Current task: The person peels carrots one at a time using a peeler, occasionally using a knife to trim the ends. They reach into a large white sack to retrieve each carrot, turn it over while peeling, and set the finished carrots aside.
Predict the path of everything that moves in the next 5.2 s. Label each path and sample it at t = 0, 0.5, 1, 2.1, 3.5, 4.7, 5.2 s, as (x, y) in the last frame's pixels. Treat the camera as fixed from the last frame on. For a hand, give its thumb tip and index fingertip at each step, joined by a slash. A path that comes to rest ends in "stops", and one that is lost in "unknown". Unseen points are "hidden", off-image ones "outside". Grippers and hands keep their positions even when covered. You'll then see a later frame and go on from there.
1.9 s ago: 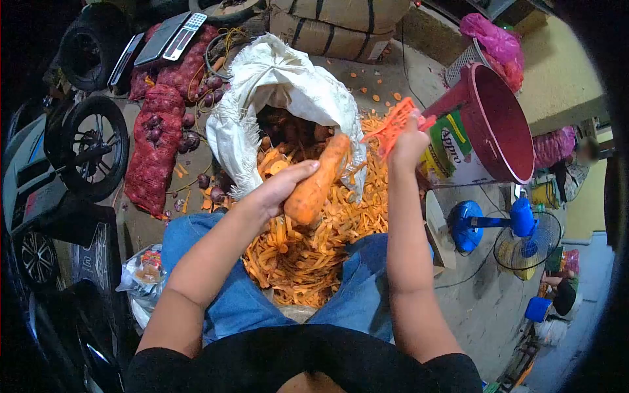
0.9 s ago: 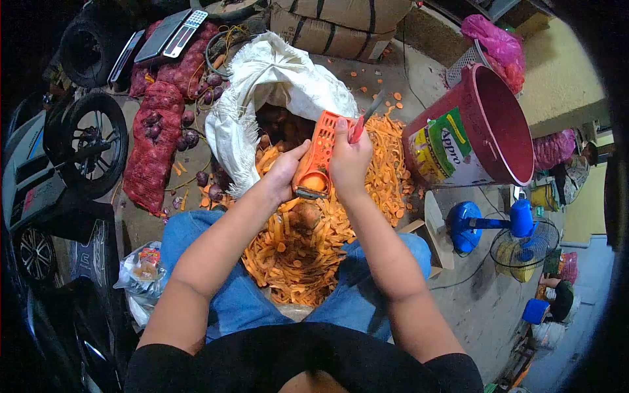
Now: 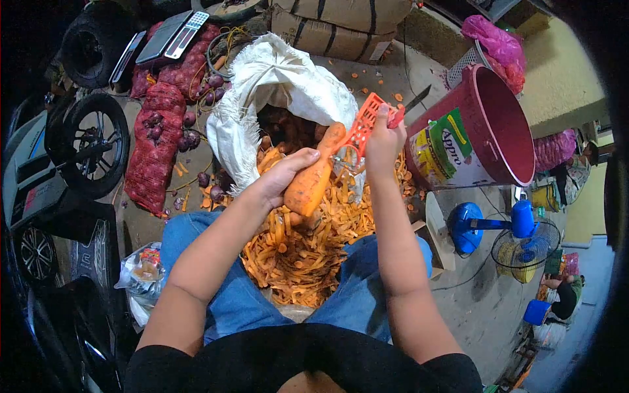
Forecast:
orange plastic peeler: (361, 131) (340, 139) (329, 151) (364, 130) (340, 140) (381, 126) (326, 150)
red-handled knife: (405, 109) (385, 109) (368, 119) (410, 113) (385, 112) (420, 118) (365, 121)
left hand: (317, 150)/(325, 157) (309, 138)/(328, 145) (313, 144)/(331, 149) (308, 142)/(325, 148) (314, 144)/(327, 153) (320, 150)/(328, 159) (304, 143)/(324, 147)
right hand: (390, 106)/(383, 114) (364, 111)/(354, 122) (350, 121)/(346, 131) (388, 108)/(376, 116) (365, 113)/(356, 118) (404, 108)/(391, 115) (346, 120)/(338, 129)

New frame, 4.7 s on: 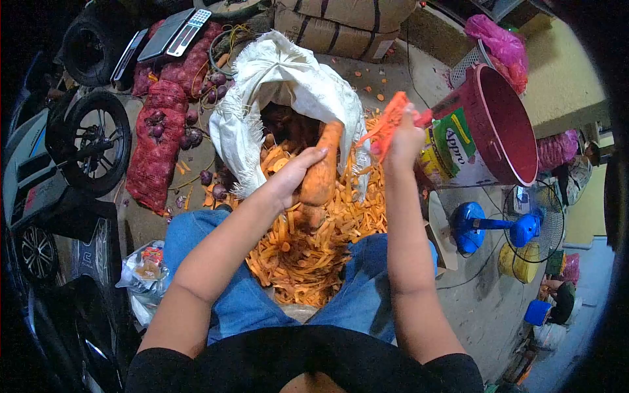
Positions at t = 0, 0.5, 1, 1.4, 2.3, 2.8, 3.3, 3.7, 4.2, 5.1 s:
large orange carrot: (322, 167) (317, 161) (342, 188) (320, 171) (334, 191) (329, 187) (318, 177) (325, 173) (338, 186) (327, 168)
orange plastic peeler: (387, 125) (332, 148) (368, 132) (394, 125) (408, 133) (359, 137) (333, 161) (377, 136) (408, 132) (394, 133)
red-handled knife: (426, 117) (372, 120) (399, 121) (434, 119) (437, 135) (391, 128) (375, 131) (421, 124) (443, 131) (438, 123)
left hand: (326, 149)/(334, 158) (310, 141)/(329, 145) (336, 162)/(347, 176) (321, 151)/(333, 165) (329, 165)/(342, 181) (324, 158)/(341, 169) (321, 149)/(341, 161) (323, 153)/(342, 166) (335, 163)/(350, 181) (327, 154)/(338, 164)
right hand: (410, 107)/(397, 114) (353, 118)/(344, 127) (386, 114)/(382, 122) (416, 111)/(407, 115) (425, 123)/(416, 129) (383, 121)/(377, 127) (362, 127)/(356, 135) (403, 117)/(393, 124) (425, 121)/(416, 127) (420, 117)/(408, 122)

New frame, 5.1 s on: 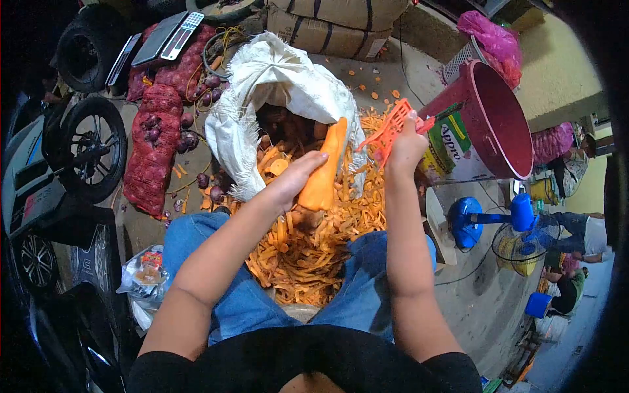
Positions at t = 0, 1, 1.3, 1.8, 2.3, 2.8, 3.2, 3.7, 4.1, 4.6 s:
large orange carrot: (324, 167) (310, 172) (332, 191) (318, 175) (306, 145) (312, 152) (310, 169) (311, 151) (326, 149) (333, 160)
orange plastic peeler: (389, 131) (324, 154) (378, 128) (366, 146) (349, 176) (338, 174) (324, 185) (309, 199) (349, 170) (350, 166)
red-handled knife: (432, 120) (368, 126) (414, 117) (405, 128) (353, 144) (338, 145) (347, 137) (358, 128) (366, 121) (368, 118)
left hand: (324, 153)/(335, 163) (311, 143)/(330, 147) (333, 158)/(345, 179) (317, 146)/(337, 161) (312, 164)/(305, 140) (312, 168)/(306, 145) (324, 181)/(322, 162) (305, 138)/(307, 120) (304, 149)/(310, 134) (316, 184)/(320, 157)
right hand: (415, 114)/(403, 120) (348, 122)/(340, 131) (399, 111)/(391, 119) (391, 122)/(384, 131) (350, 154)/(356, 149) (343, 156)/(343, 151) (312, 178)/(311, 176) (303, 158)/(295, 147) (347, 131)/(340, 136) (347, 128)/(346, 137)

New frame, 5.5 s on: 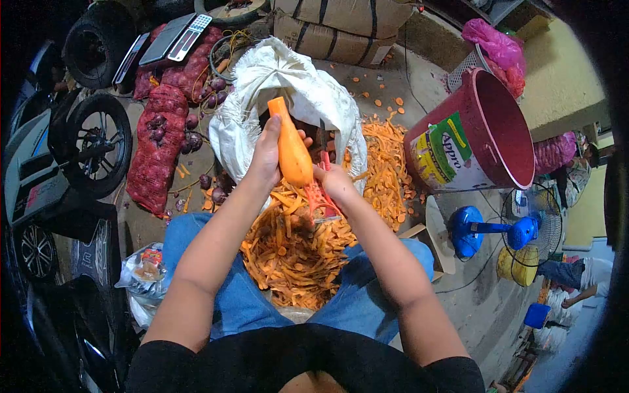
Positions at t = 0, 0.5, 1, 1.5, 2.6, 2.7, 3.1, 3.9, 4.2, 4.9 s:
large orange carrot: (291, 145) (315, 176) (333, 198) (313, 175) (334, 203) (328, 190) (305, 156) (286, 135) (309, 143) (312, 145)
orange plastic peeler: (319, 198) (337, 155) (398, 143) (326, 158) (399, 139) (409, 139) (349, 156) (325, 193) (327, 182) (345, 177)
red-handled knife: (324, 149) (375, 127) (428, 141) (370, 130) (429, 133) (441, 139) (368, 126) (331, 155) (353, 138) (345, 142)
left hand: (274, 117)/(290, 122) (311, 160)/(329, 167) (331, 177)/(344, 193) (313, 154)/(333, 159) (333, 179)/(346, 184) (328, 173)/(341, 177) (318, 166)/(312, 154) (284, 121)/(292, 121) (291, 130)/(304, 120) (316, 167)/(306, 141)
right hand: (312, 164)/(308, 169) (357, 130)/(348, 139) (413, 131)/(407, 140) (350, 129)/(343, 137) (415, 127)/(411, 134) (425, 129)/(418, 135) (354, 127)/(358, 131) (322, 164)/(319, 168) (332, 146)/(322, 142) (344, 153)/(345, 146)

